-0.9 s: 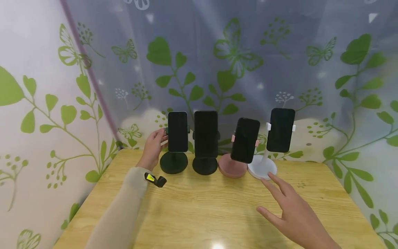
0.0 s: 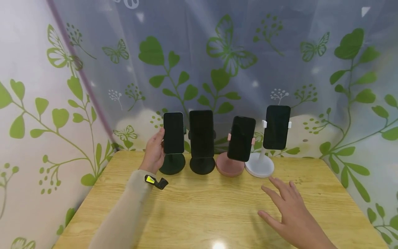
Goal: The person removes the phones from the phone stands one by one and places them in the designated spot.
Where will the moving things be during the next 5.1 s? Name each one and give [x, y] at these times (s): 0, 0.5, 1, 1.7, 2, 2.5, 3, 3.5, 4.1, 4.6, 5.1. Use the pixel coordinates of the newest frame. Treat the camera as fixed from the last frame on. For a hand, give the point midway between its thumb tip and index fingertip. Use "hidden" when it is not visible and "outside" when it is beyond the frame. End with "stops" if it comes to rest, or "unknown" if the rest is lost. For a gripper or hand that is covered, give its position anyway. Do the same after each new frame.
dark green phone stand: [172, 159] [172, 162] [163, 171] [147, 195] [164, 206] [192, 220] [210, 216] [211, 211] [210, 207] stops
silver-edged smartphone: [173, 133] [173, 136] [154, 142] [144, 158] [161, 170] [203, 188] [224, 193] [224, 192] [224, 192] [225, 192] [231, 190]
left hand: [167, 128] [167, 130] [148, 136] [133, 153] [151, 161] [193, 173] [214, 177] [213, 173] [212, 178] [212, 179] [216, 182]
right hand: [257, 196] [258, 196] [257, 196] [258, 194] [266, 184] [266, 182] [259, 185] [240, 194] [238, 192] [240, 191] [243, 186]

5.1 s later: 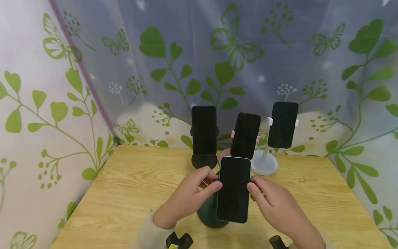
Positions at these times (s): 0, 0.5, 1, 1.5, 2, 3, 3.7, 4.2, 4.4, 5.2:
right hand: [246, 187] [245, 185] [244, 184] [244, 184] [248, 184] [223, 148] [219, 162] [220, 168] [220, 167] [222, 164]

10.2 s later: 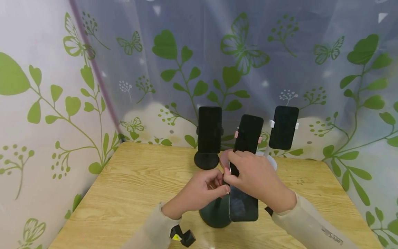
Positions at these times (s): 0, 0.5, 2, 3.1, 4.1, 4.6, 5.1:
silver-edged smartphone: [244, 192] [244, 193] [246, 196] [245, 195] [279, 213] [288, 212] [291, 214]
right hand: [230, 167] [232, 169] [229, 170] [229, 173] [272, 194] [278, 192] [279, 193]

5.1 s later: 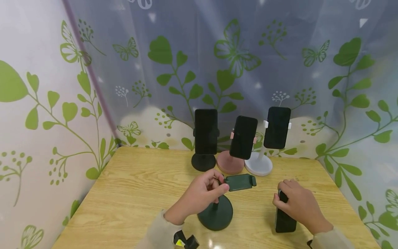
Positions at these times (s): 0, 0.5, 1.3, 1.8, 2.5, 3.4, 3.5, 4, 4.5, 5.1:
dark green phone stand: [215, 207] [216, 207] [214, 208] [213, 208] [213, 207] [213, 205] [203, 204] [168, 185] [164, 159] [166, 151]
silver-edged smartphone: [286, 211] [283, 211] [279, 216] stops
left hand: [226, 182] [225, 182] [225, 184] [225, 184] [222, 184] [218, 184] [207, 183] [169, 168] [163, 145] [164, 142]
right hand: [275, 192] [270, 190] [260, 192] [259, 193] [277, 193] stops

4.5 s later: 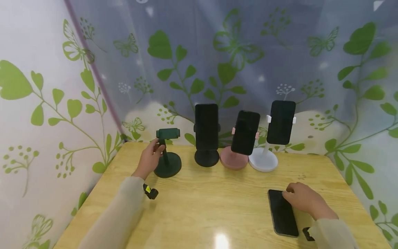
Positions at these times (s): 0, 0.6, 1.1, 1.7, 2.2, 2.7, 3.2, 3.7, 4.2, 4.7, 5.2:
dark green phone stand: [166, 155] [169, 147] stops
black phone stand: [206, 154] [206, 154] [206, 154] [206, 154] [206, 154] [206, 154] [206, 154] [206, 154] [206, 154] [206, 159] [198, 171]
large black smartphone: [206, 127] [206, 127] [206, 127] [206, 127] [206, 127] [206, 127] [206, 127] [206, 127] [206, 127] [204, 131] [192, 142]
left hand: [165, 141] [167, 138] [195, 157] [200, 165] [197, 159] [197, 157] [196, 151] [188, 134] [197, 127] [194, 128] [184, 138]

